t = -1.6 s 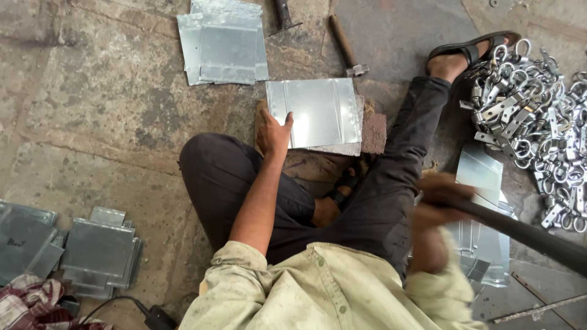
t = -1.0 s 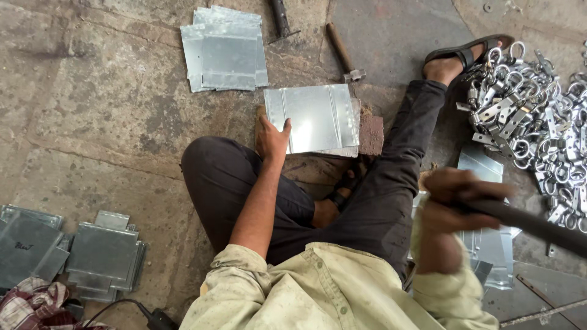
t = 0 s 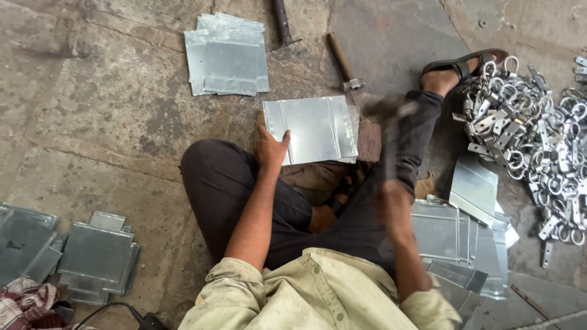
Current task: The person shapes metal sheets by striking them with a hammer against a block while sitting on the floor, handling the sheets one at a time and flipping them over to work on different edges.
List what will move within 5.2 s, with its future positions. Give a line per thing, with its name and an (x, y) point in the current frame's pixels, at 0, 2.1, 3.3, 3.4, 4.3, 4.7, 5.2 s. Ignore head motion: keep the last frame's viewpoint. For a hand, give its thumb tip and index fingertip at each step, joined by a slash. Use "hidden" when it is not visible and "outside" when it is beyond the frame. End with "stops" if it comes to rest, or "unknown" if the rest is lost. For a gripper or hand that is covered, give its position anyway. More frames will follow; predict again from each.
creased shiny metal sheet: (310, 130) (308, 140) (308, 141) stops
hammer with dark metal handle: (390, 147) (475, 137) (385, 135) (452, 121) (519, 188) (450, 114) (362, 140)
left hand: (290, 134)/(261, 127) (291, 144)/(259, 132) stops
right hand: (393, 186)/(385, 197) (452, 183)/(429, 180) (388, 174)/(380, 183) (438, 170)/(420, 173) (424, 174)/(411, 169) (429, 163)/(412, 166) (371, 166)/(367, 173)

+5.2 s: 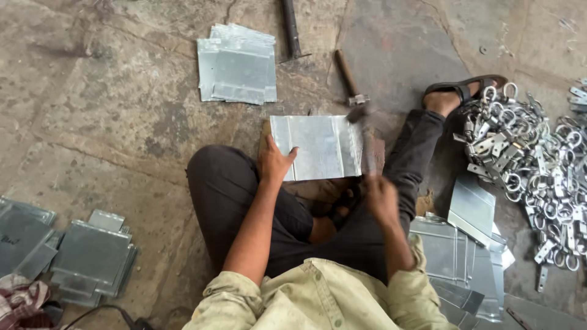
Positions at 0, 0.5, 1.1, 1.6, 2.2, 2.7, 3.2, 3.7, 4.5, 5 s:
creased shiny metal sheet: (316, 148) (315, 146) (314, 148) (318, 147) (316, 152) (314, 149) (314, 150) (312, 149) (267, 114) (271, 135)
hammer with dark metal handle: (367, 147) (386, 150) (402, 145) (520, 156) (514, 127) (416, 111) (350, 147) (352, 140) (388, 177) (364, 172)
left hand: (296, 147)/(267, 131) (298, 148)/(268, 134) (297, 151)/(267, 136) (299, 150)/(270, 135) (298, 154)/(272, 139) (296, 152)/(268, 136) (297, 152)/(269, 135) (295, 153)/(267, 137) (251, 133)/(240, 130) (282, 148)/(276, 149)
right hand: (374, 172)/(370, 180) (393, 169)/(382, 169) (385, 172)/(378, 167) (464, 174)/(441, 153) (465, 166)/(448, 156) (402, 156)/(387, 166) (360, 170)/(361, 174) (362, 168)/(359, 181) (378, 202)/(378, 211) (368, 194)/(364, 207)

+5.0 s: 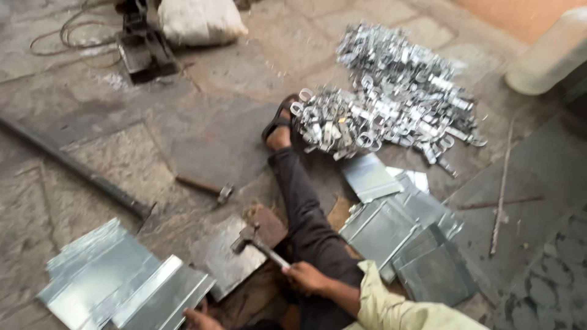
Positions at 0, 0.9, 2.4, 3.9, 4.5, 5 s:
creased shiny metal sheet: (165, 298) (197, 276) (212, 274) (203, 258) (201, 256) (197, 254)
hammer with dark metal handle: (266, 250) (288, 234) (259, 243) (248, 226) (255, 236) (256, 238)
left hand: (185, 299)/(183, 302) (238, 270)/(259, 270) (181, 286)/(159, 291) (176, 276)/(143, 277) (173, 274)/(143, 277) (168, 273)/(139, 278)
right hand: (283, 264)/(291, 277) (297, 256)/(299, 265) (269, 264)/(266, 244) (258, 241)/(252, 223) (266, 254)/(260, 235) (269, 255)/(262, 237)

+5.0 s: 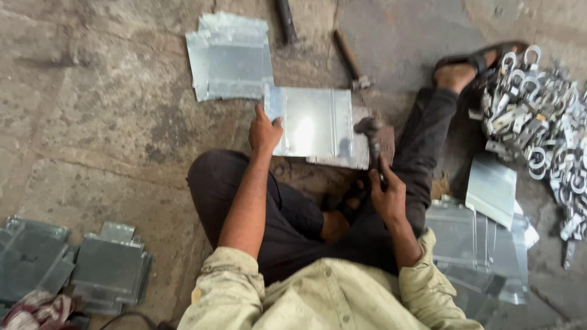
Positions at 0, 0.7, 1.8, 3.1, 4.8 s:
hammer with dark metal handle: (374, 148) (365, 162) (477, 152) (522, 187) (373, 157)
left hand: (279, 118)/(258, 104) (278, 119)/(259, 107) (287, 120)/(260, 106) (289, 121)/(263, 106) (291, 123)/(267, 108)
right hand: (373, 172)/(381, 152) (369, 180)/(376, 164) (442, 199)/(425, 186) (518, 211)/(485, 189) (390, 184)/(380, 186)

